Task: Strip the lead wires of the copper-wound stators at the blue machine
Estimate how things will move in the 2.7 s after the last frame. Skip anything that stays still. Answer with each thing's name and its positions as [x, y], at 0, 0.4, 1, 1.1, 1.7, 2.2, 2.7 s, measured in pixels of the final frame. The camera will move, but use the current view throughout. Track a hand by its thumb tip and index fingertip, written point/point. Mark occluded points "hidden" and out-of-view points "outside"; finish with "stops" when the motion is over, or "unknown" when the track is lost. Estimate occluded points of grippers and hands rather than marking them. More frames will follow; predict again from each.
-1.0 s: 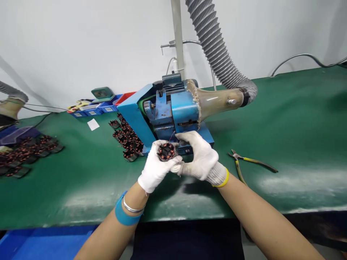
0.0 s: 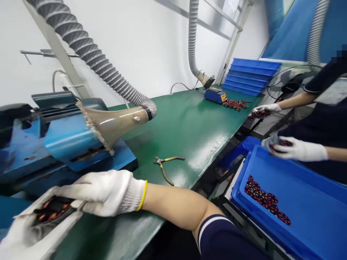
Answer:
copper-wound stator: [53, 211] [55, 210] [56, 219] [59, 219] [58, 219] [63, 209] [84, 179]
right hand: [72, 197]/[53, 190] [75, 207]/[60, 195] [83, 203]/[69, 200] [93, 194]/[87, 194] [95, 164]/[99, 168] [98, 160]/[102, 161] [96, 170]/[84, 167]

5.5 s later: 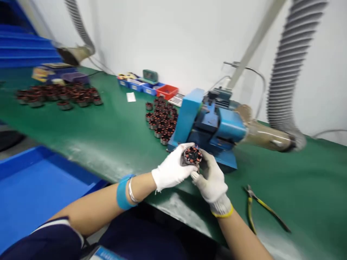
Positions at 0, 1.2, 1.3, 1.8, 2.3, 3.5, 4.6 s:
copper-wound stator: [192, 156] [224, 146] [224, 147] [208, 156] [204, 152] [210, 154] [218, 148]
left hand: [198, 168]/[194, 145] [228, 150]/[220, 141] [230, 151]/[221, 142] [216, 167]/[208, 146] [211, 162]/[204, 140] [214, 161]/[211, 144] [218, 154]/[216, 138]
right hand: [191, 172]/[199, 150] [230, 145]/[228, 143] [231, 146]/[229, 144] [204, 163]/[214, 148] [208, 162]/[207, 145] [216, 159]/[216, 146] [220, 146]/[219, 140]

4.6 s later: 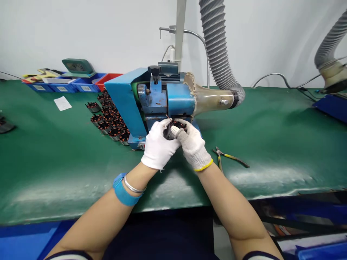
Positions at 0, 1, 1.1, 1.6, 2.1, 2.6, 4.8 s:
copper-wound stator: [175, 129] [157, 146] [159, 149] [160, 148] [157, 147] [159, 149] [167, 142]
left hand: [177, 135]/[171, 119] [171, 154]/[166, 135] [173, 157]/[169, 139] [174, 153]/[164, 139] [170, 151]/[158, 137] [172, 152]/[159, 139] unknown
right hand: [173, 127]/[173, 121] [171, 152]/[158, 134] [173, 151]/[161, 133] [172, 150]/[166, 132] [174, 145]/[172, 129] [181, 130]/[182, 134] [170, 143]/[172, 141]

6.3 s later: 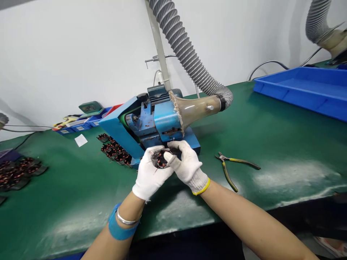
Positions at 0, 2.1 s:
copper-wound stator: [161, 159] [64, 199]
left hand: [175, 162]/[163, 148] [84, 201]/[64, 208]

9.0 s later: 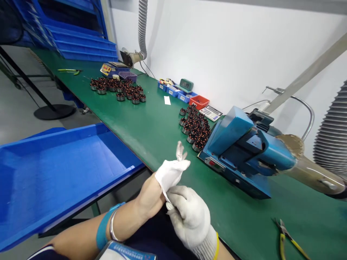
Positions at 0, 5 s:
left hand: [189, 159]/[190, 146] [155, 110]/[154, 110]

